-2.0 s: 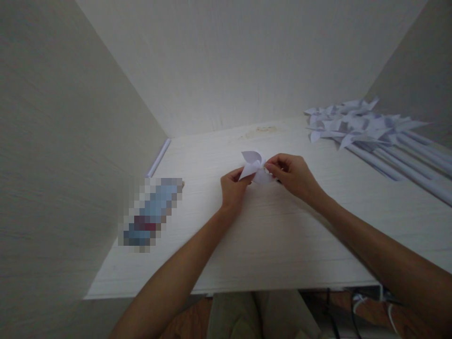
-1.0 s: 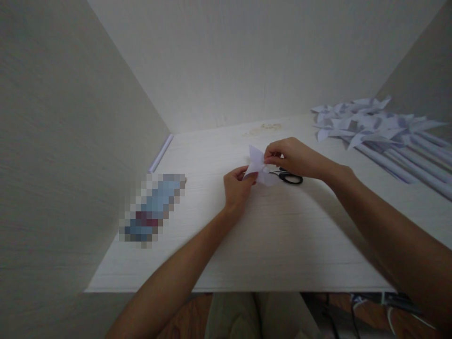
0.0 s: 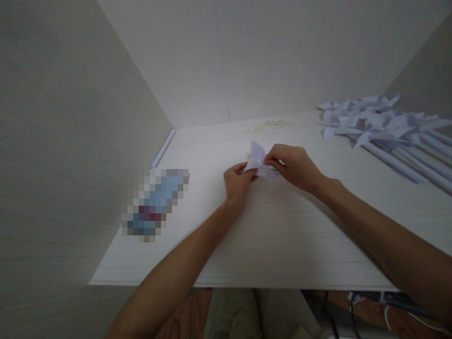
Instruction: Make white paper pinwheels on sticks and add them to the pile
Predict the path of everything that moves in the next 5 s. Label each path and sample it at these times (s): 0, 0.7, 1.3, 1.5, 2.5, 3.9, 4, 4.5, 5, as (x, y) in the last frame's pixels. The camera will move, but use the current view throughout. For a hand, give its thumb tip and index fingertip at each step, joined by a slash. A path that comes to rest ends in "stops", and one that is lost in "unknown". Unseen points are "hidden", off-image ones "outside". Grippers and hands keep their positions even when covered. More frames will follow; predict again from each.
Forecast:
white paper pinwheel head: (258, 161) (255, 161) (255, 161) (255, 160) (257, 161) (262, 161) (265, 158) (266, 155) (260, 157)
left hand: (258, 168)/(256, 164) (256, 166)/(253, 161) (253, 166)/(255, 161) (251, 166)/(255, 162) (255, 166)/(260, 164) (257, 172)/(272, 159) (256, 178)/(272, 157) (259, 172)/(268, 151) (258, 163)/(265, 156)
right hand: (266, 161)/(265, 166) (263, 168)/(265, 173) (264, 162)/(264, 164) (265, 161)/(264, 163) (262, 164)/(262, 168) (270, 156)/(271, 158) (271, 155)/(272, 157) (269, 156)/(270, 160) (264, 157)/(267, 163)

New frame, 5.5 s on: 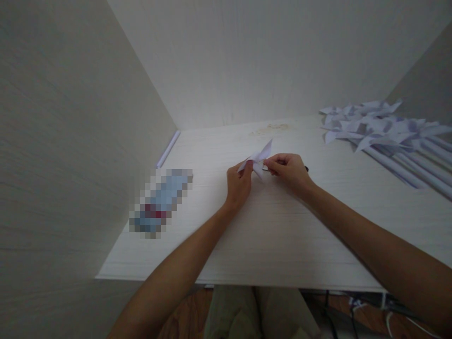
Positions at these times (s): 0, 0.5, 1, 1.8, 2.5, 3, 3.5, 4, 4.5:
white paper pinwheel head: (258, 160) (258, 160) (257, 160) (261, 159) (265, 163) (264, 162) (262, 168) stops
left hand: (252, 161)/(258, 172) (253, 161)/(259, 172) (251, 160)/(256, 171) (260, 168)/(267, 167) (259, 165)/(263, 164) (260, 167)/(264, 168) (262, 171)/(261, 172) (257, 169)/(261, 173) (252, 173)/(260, 179)

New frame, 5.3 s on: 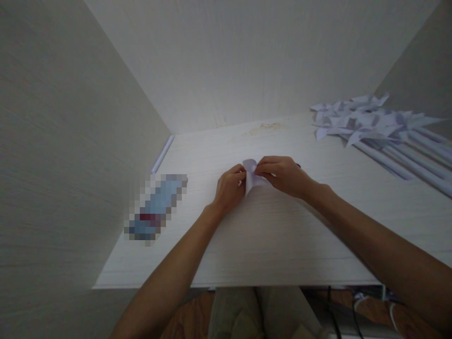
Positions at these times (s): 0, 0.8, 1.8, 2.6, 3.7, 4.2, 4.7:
white paper pinwheel head: (251, 174) (250, 175) (248, 174) (238, 163) (245, 164) stops
left hand: (246, 178)/(254, 183) (245, 178)/(250, 185) (242, 177)/(247, 187) (238, 166)/(238, 176) (243, 170)/(251, 175) (242, 169)/(250, 174) (250, 171)/(252, 176)
right hand: (260, 171)/(254, 178) (257, 176)/(254, 177) (256, 172)/(253, 176) (266, 156)/(266, 153) (248, 173)/(245, 171) (251, 174)/(248, 171) (249, 169)/(252, 173)

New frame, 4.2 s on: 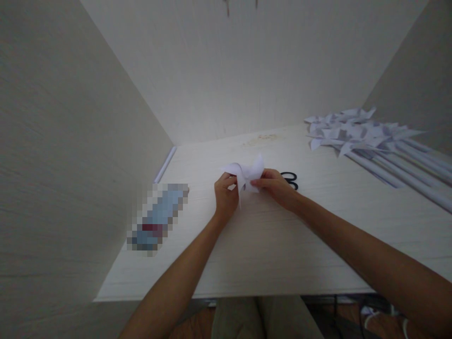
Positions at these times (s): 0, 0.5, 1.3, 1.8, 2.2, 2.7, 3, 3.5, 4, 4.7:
white paper pinwheel head: (245, 175) (246, 176) (234, 175) (241, 180) (254, 169) (248, 176) (248, 179) (249, 177) (246, 175) (245, 174)
left hand: (243, 179)/(250, 183) (250, 181)/(252, 186) (239, 176)/(239, 178) (251, 176)/(251, 179) (238, 176)/(231, 163) (245, 177)/(244, 174) (246, 180)/(248, 178) (243, 176)/(250, 179) (248, 181)/(244, 173) (249, 179)/(239, 171)
right hand: (251, 183)/(248, 181) (249, 179)/(252, 183) (255, 173)/(255, 173) (247, 184)/(243, 184) (260, 169)/(260, 175) (255, 177)/(254, 181) (254, 180)/(252, 183) stops

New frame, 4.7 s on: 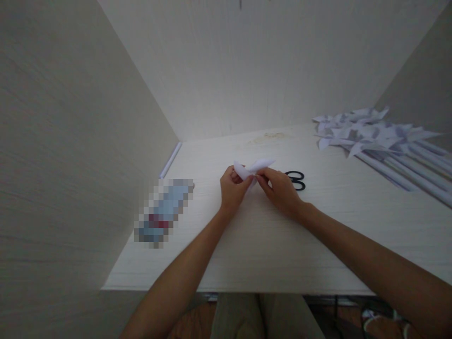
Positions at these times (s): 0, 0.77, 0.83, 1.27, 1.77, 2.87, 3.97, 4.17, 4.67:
white paper pinwheel head: (251, 171) (238, 168) (236, 169) (183, 210) (180, 216) (235, 161) (232, 161) (233, 161) (237, 163)
rolled white paper stick: (171, 160) (171, 160) (171, 160) (171, 160) (177, 156) (273, 180) (285, 192) (286, 196) (290, 204)
left hand: (255, 177)/(245, 168) (238, 170)/(236, 166) (234, 173)/(232, 169) (178, 212)/(182, 203) (171, 216)/(181, 205) (238, 167)/(233, 164) (236, 165)/(231, 163) (236, 166)/(231, 164) (240, 167)/(235, 165)
right hand: (257, 177)/(257, 182) (271, 165)/(270, 168) (268, 164)/(267, 167) (193, 167)/(186, 170) (175, 167)/(177, 167) (274, 185)/(268, 178) (276, 183)/(276, 183) (275, 177)/(270, 184) (273, 178)/(265, 180)

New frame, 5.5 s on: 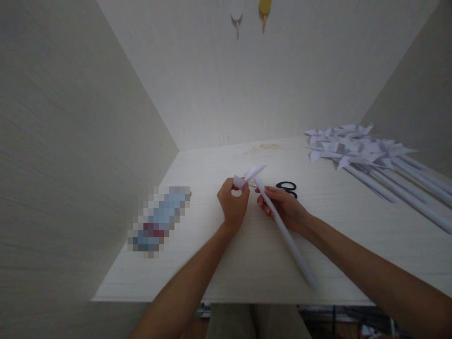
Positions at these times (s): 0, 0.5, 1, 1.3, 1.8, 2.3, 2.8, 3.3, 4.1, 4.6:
white paper pinwheel head: (247, 177) (248, 177) (261, 181) (256, 181) (256, 183) (257, 185) (259, 182) stops
rolled white paper stick: (282, 227) (279, 230) (288, 224) (291, 225) (291, 228) (289, 231) (291, 230) (299, 232) (297, 237) (294, 238)
left hand: (245, 183)/(244, 186) (246, 184)/(246, 185) (251, 186)/(252, 178) (252, 185)/(248, 181) (252, 186)/(248, 182) (251, 185)/(249, 181) (256, 185)/(250, 179) (259, 187)/(249, 183) stops
right hand: (263, 191)/(259, 193) (261, 193)/(258, 194) (268, 189)/(262, 181) (266, 188)/(259, 188) (264, 190)/(256, 190) (264, 190)/(256, 188) (265, 185)/(263, 194) (265, 185)/(267, 190) (264, 189)/(272, 193) (264, 187)/(272, 192)

